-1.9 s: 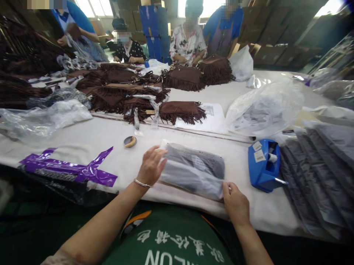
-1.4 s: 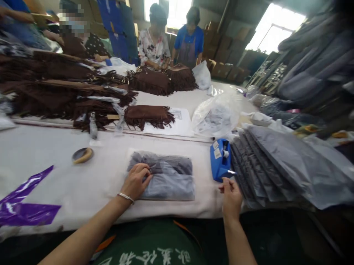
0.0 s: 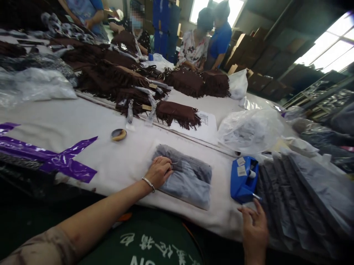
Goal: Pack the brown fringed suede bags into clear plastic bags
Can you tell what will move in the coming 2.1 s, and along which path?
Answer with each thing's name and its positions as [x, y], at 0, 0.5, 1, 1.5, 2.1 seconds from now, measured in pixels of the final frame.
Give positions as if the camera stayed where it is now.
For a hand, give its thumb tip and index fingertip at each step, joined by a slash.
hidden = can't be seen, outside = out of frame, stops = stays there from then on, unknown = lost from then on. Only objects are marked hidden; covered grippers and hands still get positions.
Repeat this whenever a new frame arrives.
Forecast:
dark item in a clear plastic bag: [183, 176] [180, 176] [179, 175] [172, 172] [178, 180]
strip of clear tape: [247, 208] [231, 195] [213, 180] [193, 194] [162, 165]
left hand: [172, 171]/[171, 172] [172, 171]/[171, 172] [171, 168]/[174, 167] [188, 205]/[187, 195] [154, 173]/[153, 174]
right hand: [243, 208]/[252, 203] [192, 181]/[197, 180] [220, 173]/[213, 170] [208, 189]/[203, 183] [167, 168]/[169, 165]

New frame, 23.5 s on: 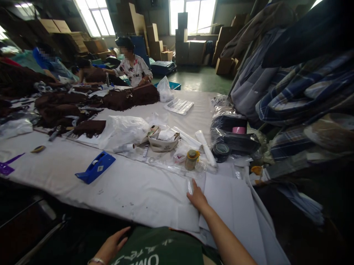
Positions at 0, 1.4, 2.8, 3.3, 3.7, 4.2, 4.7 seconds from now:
small roll of clear tape: [190, 187] [148, 222] outside outside outside [3, 202] [3, 208]
clear plastic wrapper: [197, 179] [152, 209] hidden hidden hidden outside [2, 198]
left hand: [127, 239]/[131, 230] [144, 215]/[155, 210] outside/[8, 245] unknown
right hand: [189, 194]/[194, 180] [159, 193]/[157, 192] unknown

